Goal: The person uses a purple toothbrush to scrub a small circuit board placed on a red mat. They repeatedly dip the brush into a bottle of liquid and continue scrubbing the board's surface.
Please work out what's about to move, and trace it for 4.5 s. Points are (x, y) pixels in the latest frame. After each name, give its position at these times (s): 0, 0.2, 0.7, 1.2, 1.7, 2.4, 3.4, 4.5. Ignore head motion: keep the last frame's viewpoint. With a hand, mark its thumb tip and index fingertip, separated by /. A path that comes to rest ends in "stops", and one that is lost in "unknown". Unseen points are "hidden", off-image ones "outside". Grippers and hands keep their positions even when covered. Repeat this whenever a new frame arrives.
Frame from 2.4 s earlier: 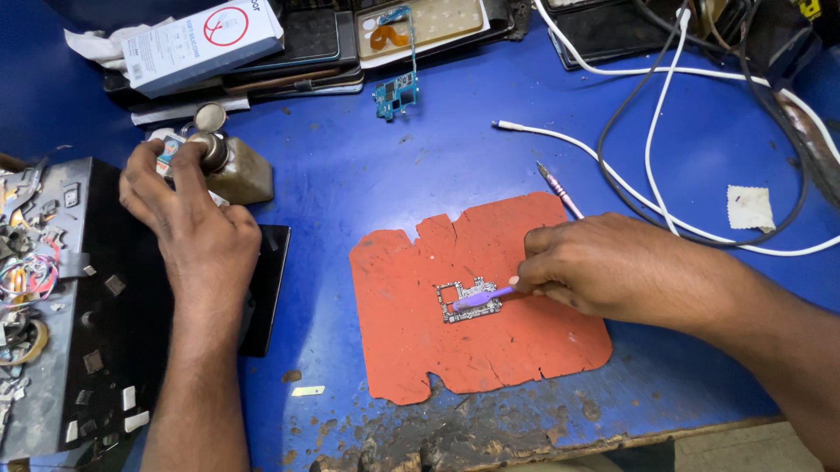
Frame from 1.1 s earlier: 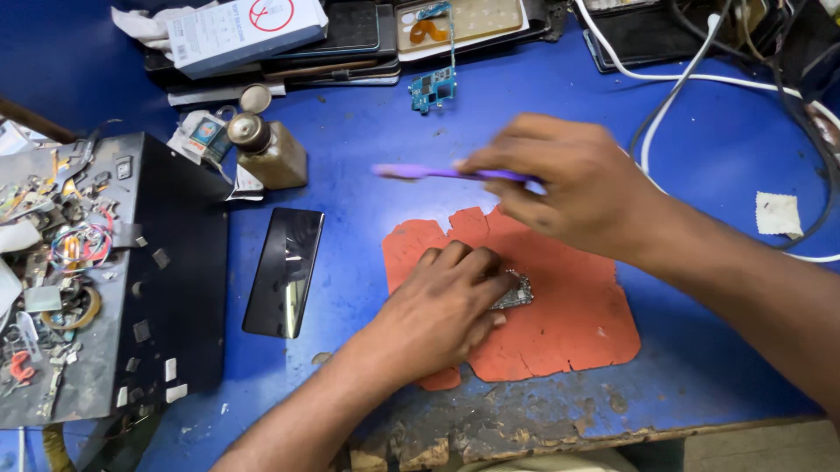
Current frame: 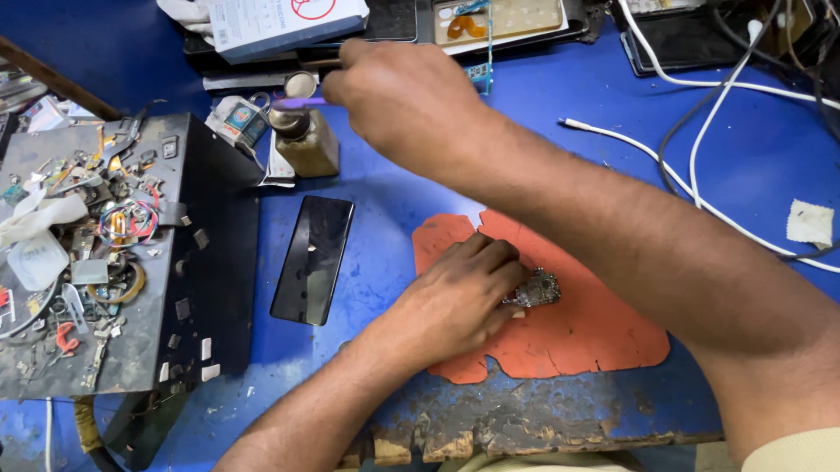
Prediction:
purple toothbrush: (315, 101) (404, 101) (571, 279) (559, 288) (553, 279) (572, 277) (548, 295) (580, 269)
left hand: (518, 319)/(525, 279) (517, 318)/(524, 275) (502, 323)/(501, 279) stops
right hand: (359, 104)/(348, 103) (445, 121)/(433, 98) (615, 291)/(601, 274) (602, 296)/(585, 282) (607, 288)/(591, 276) (609, 287)/(592, 278) (602, 302)/(589, 289) (611, 285)/(594, 273)

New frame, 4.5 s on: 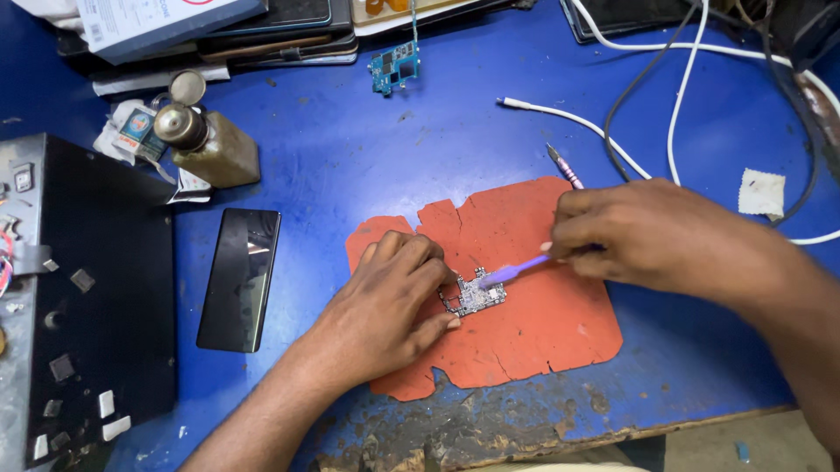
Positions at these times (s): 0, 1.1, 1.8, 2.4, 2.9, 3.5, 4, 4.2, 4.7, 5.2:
purple toothbrush: (528, 265) (504, 278) (533, 280) (532, 269) (495, 281) (488, 288) (521, 273) (494, 285) (497, 274) (516, 272)
right hand: (560, 280)/(543, 268) (556, 287)/(535, 271) (570, 295)/(546, 280) (568, 288)/(548, 276) (553, 291)/(535, 274) (552, 293)/(530, 277) (553, 287)/(535, 277) (553, 293)/(537, 280) (557, 285)/(538, 269) (547, 285)/(526, 273)

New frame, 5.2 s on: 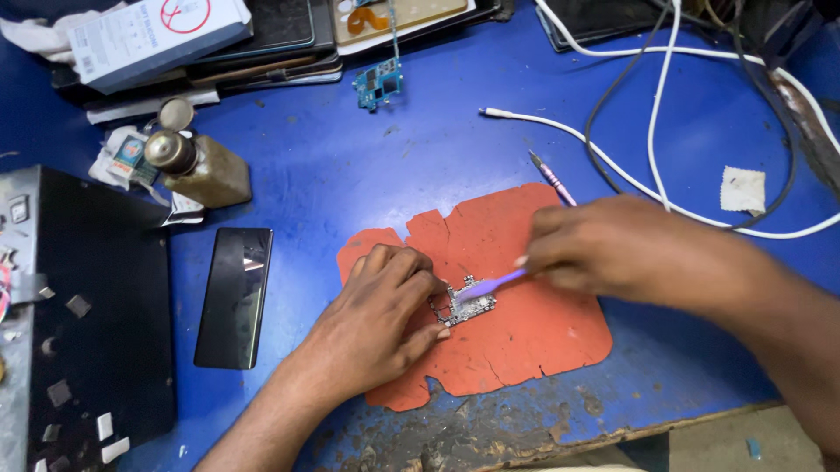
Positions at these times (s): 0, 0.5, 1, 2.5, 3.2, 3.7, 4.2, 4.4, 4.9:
purple toothbrush: (504, 279) (475, 289) (503, 274) (507, 297) (493, 293) (499, 290) (490, 281) (512, 268) (476, 290)
right hand: (534, 291)/(514, 280) (537, 294)/(514, 279) (545, 286)/(529, 276) (540, 311)/(524, 302) (535, 300)/(510, 289) (546, 295)/(519, 280) (549, 282)/(514, 270) (552, 285)/(524, 275) (545, 294)/(512, 280)

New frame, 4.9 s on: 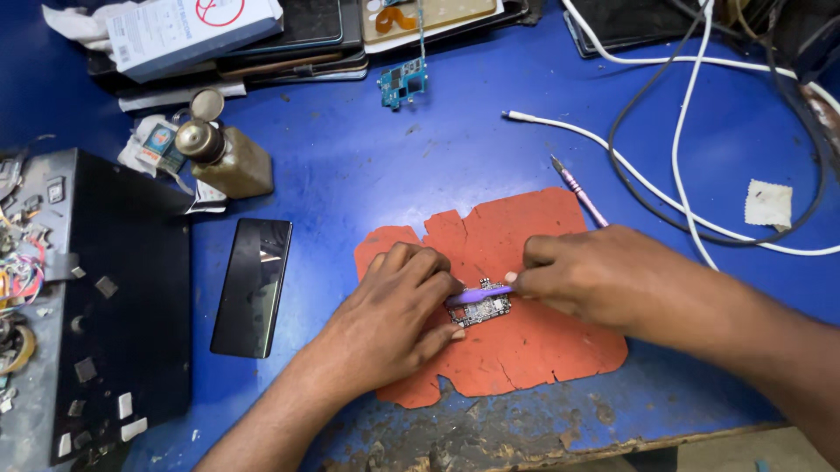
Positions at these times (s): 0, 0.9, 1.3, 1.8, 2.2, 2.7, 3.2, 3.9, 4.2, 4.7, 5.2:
purple toothbrush: (492, 292) (500, 311) (489, 316) (522, 291) (494, 292) (518, 285) (496, 291) (523, 287) (521, 285) (497, 293) (533, 280)
right hand: (562, 300)/(529, 284) (560, 315)/(541, 305) (563, 321)/(540, 309) (558, 309)/(541, 298) (556, 300)/(528, 286) (559, 304)/(527, 288) (562, 301)/(543, 287) (559, 301)/(536, 289) (558, 297)/(532, 284) (561, 300)/(536, 283) (565, 296)/(542, 279)

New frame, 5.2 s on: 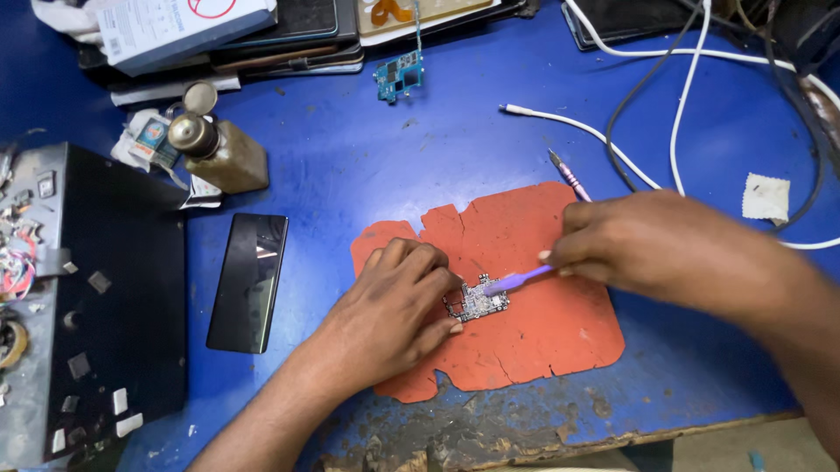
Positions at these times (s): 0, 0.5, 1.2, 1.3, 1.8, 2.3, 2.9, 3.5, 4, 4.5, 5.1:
purple toothbrush: (530, 274) (502, 302) (524, 295) (501, 306) (521, 286) (485, 286) (491, 284) (494, 283) (523, 273) (530, 218) (534, 234)
left hand: (455, 334)/(452, 291) (454, 336)/(454, 291) (445, 339)/(451, 290) (446, 336)/(451, 294) (451, 346)/(451, 290) (450, 331)/(451, 291) (448, 330)/(451, 292) (451, 329)/(452, 291) (447, 331)/(450, 290) (451, 328)/(453, 287) (441, 293)/(450, 271)
right hand: (563, 290)/(539, 273) (570, 303)/(544, 292) (566, 311)/(529, 298) (563, 311)/(536, 297) (560, 304)/(524, 288) (552, 294)/(521, 278) (561, 288)/(527, 270) (562, 289)/(524, 272) (555, 289)/(529, 274) (594, 221)/(567, 208) (574, 242)/(552, 218)

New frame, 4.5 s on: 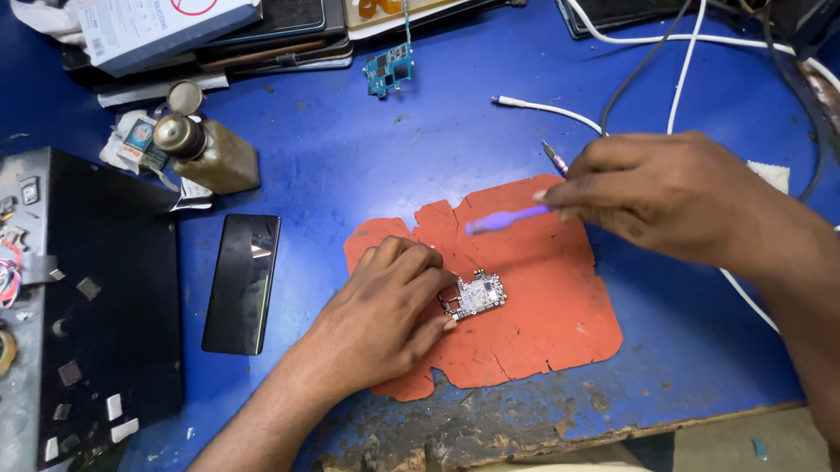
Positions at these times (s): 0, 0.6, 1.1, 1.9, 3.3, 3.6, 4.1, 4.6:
purple toothbrush: (525, 214) (530, 230) (501, 269) (505, 255) (533, 231) (492, 284) (482, 282) (495, 257)
left hand: (447, 327)/(449, 286) (437, 292)/(445, 270) (458, 329)/(437, 291) (451, 332)/(442, 284) (434, 325)/(465, 267) (432, 326)/(464, 263) (428, 321)/(467, 271) (430, 318)/(469, 271)
right hand: (590, 216)/(562, 204) (571, 237)/(548, 214) (554, 270)/(538, 256) (556, 279)/(507, 263) (575, 207)/(556, 209) (523, 254)/(508, 254) (523, 252)/(519, 259) (515, 245)/(513, 253)

